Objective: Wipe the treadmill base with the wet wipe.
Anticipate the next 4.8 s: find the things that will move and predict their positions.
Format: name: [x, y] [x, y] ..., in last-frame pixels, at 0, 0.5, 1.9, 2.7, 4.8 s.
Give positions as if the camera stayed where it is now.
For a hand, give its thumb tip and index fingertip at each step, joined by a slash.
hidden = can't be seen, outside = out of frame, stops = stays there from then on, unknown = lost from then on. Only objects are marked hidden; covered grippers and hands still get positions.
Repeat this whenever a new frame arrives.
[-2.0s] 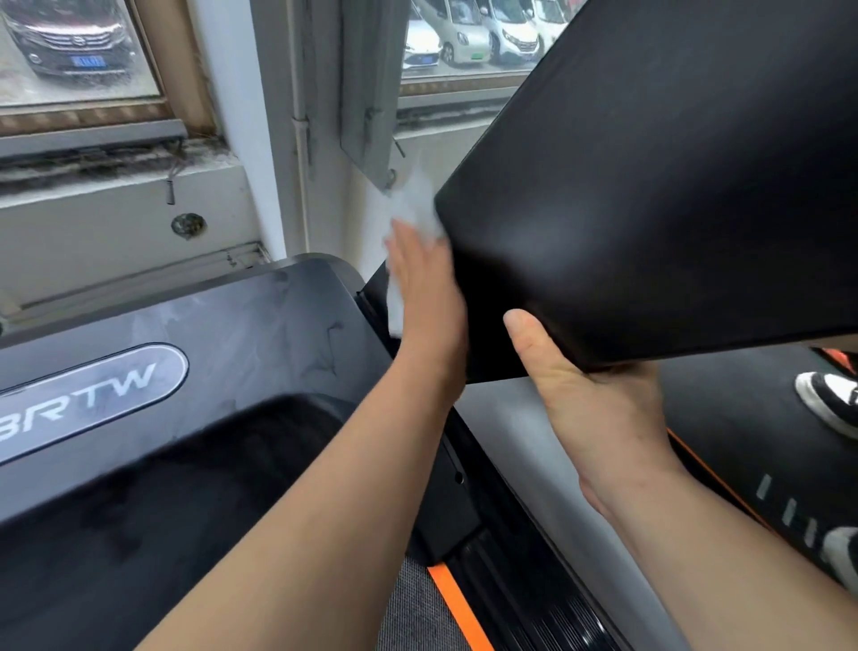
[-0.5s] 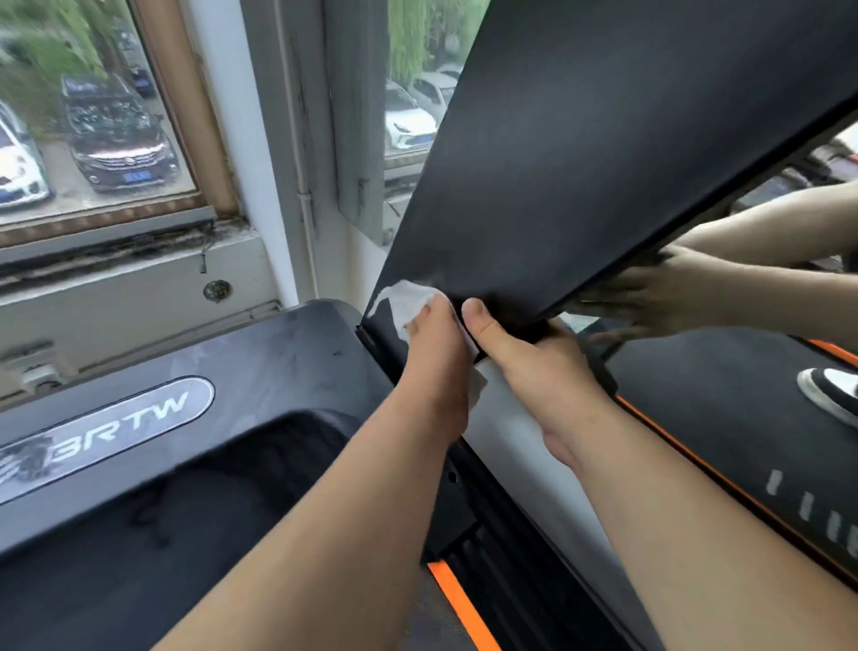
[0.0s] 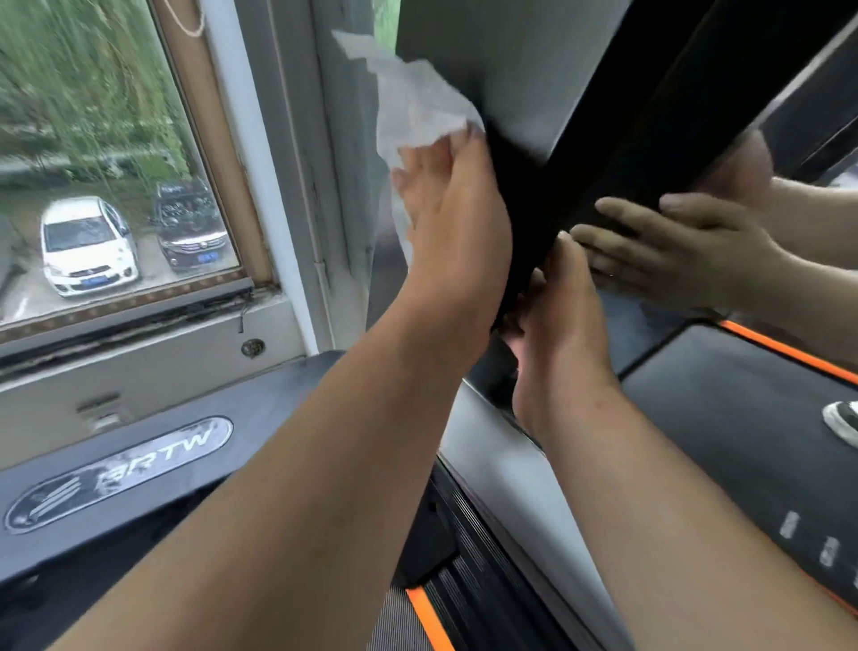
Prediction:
white wet wipe: [418, 114] outside hidden outside [624, 70]
left hand: [468, 160]/[487, 153] outside unknown
right hand: [538, 239]/[497, 252] [643, 84]/[550, 108] outside outside [639, 195]/[625, 109]

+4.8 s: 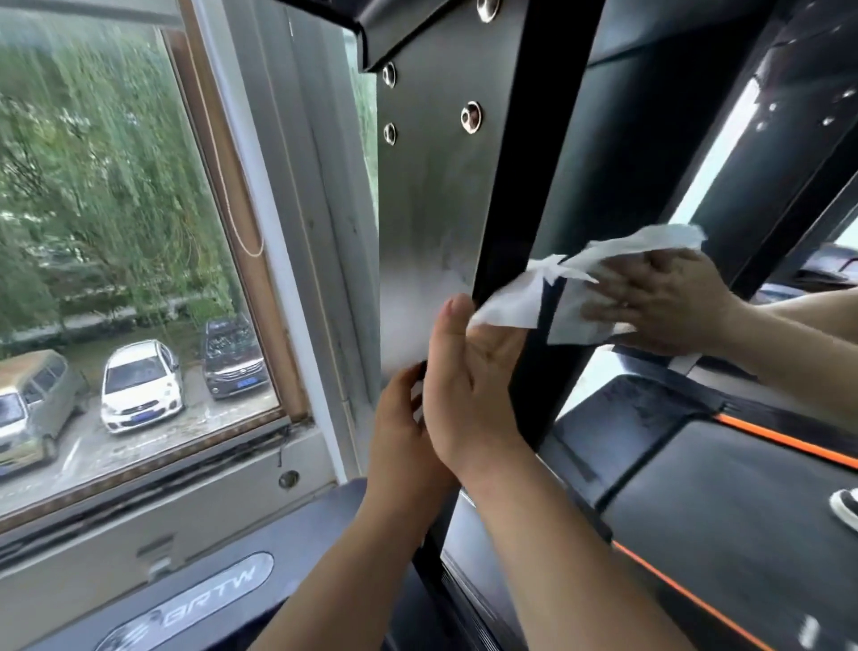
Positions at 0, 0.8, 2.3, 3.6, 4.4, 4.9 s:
white wet wipe: [516, 301] [444, 441] [415, 542] [416, 552] [424, 586] outside
left hand: [464, 401]/[453, 378] [366, 470]/[376, 421] [350, 568]/[358, 530] [423, 646]/[390, 582] outside/[394, 585] [306, 627]/[329, 637]
right hand: [546, 368]/[520, 322] [488, 415]/[494, 411] [442, 517]/[431, 508] [443, 517]/[431, 507] [453, 540]/[425, 548] [371, 584]/[341, 610]

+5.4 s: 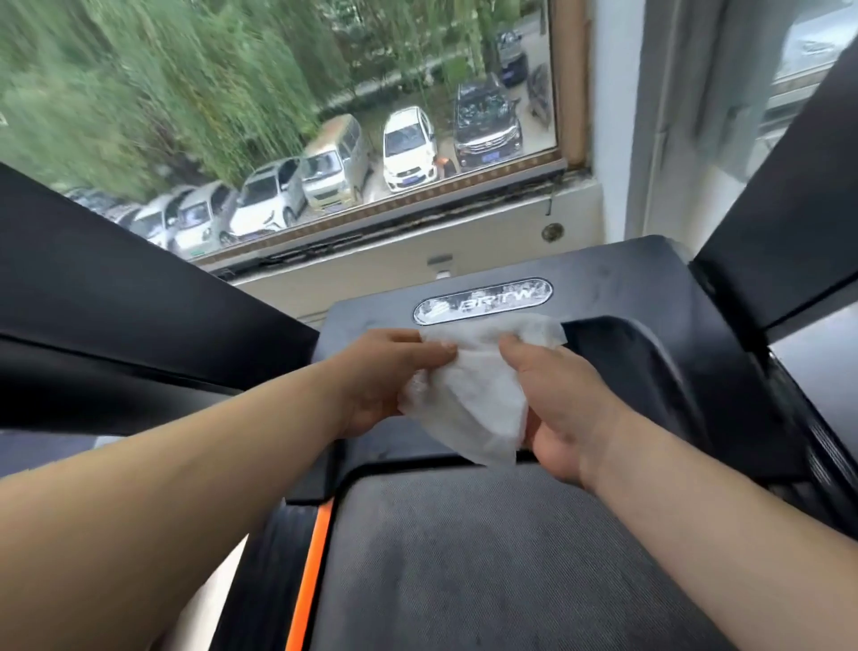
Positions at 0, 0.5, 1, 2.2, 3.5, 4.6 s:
white wet wipe: [475, 387] [487, 377] [413, 351] [110, 249] outside outside
left hand: [457, 353]/[459, 358] [440, 371]/[438, 372] [419, 401]/[411, 388] [20, 345]/[26, 328] outside outside
right hand: [497, 334]/[477, 343] [499, 328]/[488, 347] [427, 317]/[420, 325] [36, 238]/[112, 230] outside outside

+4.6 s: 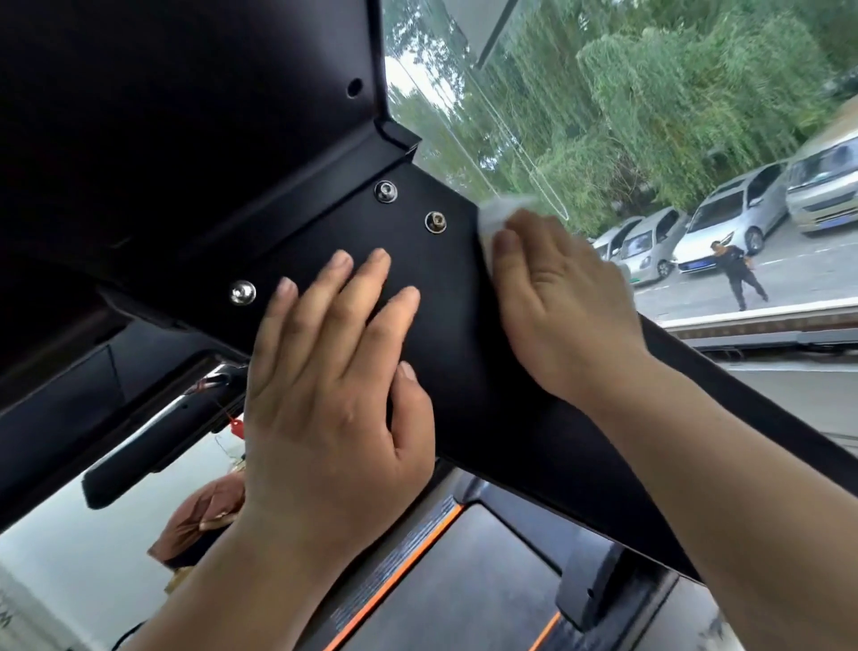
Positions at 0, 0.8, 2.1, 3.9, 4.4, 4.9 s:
white wet wipe: [503, 215] [748, 369] outside [517, 388] [589, 367] [335, 298]
left hand: [391, 360]/[395, 292] [598, 451]/[595, 386] [748, 580]/[760, 523] [554, 451]/[562, 382] [593, 424]/[557, 343] [345, 362]/[304, 265]
right hand: [504, 230]/[495, 230] [768, 391]/[734, 396] outside unknown

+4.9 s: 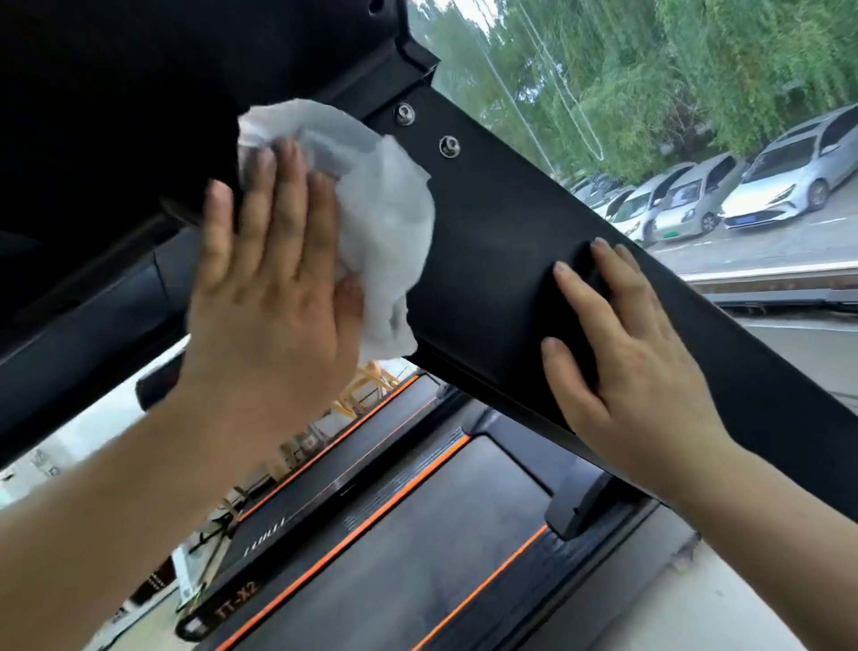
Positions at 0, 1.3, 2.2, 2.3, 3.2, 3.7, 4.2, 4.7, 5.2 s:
white wet wipe: [355, 215] outside [616, 520] [558, 445] [535, 371] [455, 338] [661, 492] outside [556, 426]
left hand: [363, 273]/[329, 183] [803, 551]/outside [598, 481]/[626, 480] [543, 431]/[560, 406] [608, 407]/[540, 365] [519, 356]/[466, 340] [730, 503]/[734, 496] outside [601, 411]/[619, 420]
right hand: [557, 342]/[567, 272] outside [725, 354]/[746, 327] [688, 345]/[732, 308] [659, 353]/[727, 291] [653, 351]/[721, 293] [703, 391]/[762, 334] [704, 391]/[758, 337] [628, 366]/[662, 298]

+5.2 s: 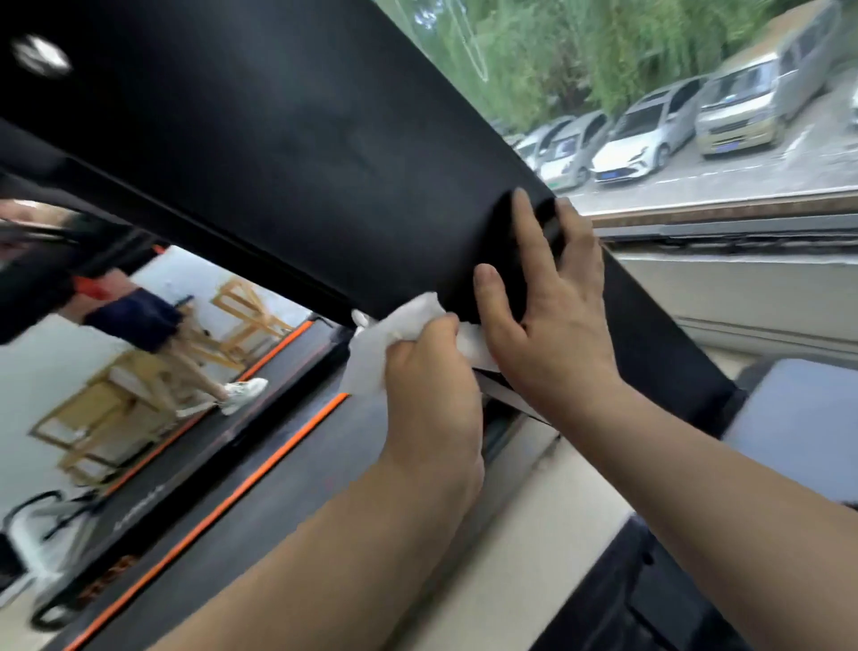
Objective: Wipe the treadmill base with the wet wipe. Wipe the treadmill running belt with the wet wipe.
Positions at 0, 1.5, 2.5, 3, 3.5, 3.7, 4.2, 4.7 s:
white wet wipe: [402, 336] [530, 410] [614, 628] [618, 559] [624, 529] [574, 584] [611, 539] [630, 531]
left hand: [450, 317]/[464, 323] [533, 429]/[545, 434] outside/[623, 629] [608, 596]/[613, 549] [591, 574]/[619, 529] outside/[601, 595] [600, 592]/[614, 534] [626, 564]/[624, 519]
right hand: [476, 265]/[512, 191] [523, 225]/[532, 159] [677, 577]/[678, 534] [669, 565]/[674, 501] [671, 571]/[682, 511] [675, 578]/[703, 533] [692, 578]/[744, 517] [699, 586]/[726, 530]

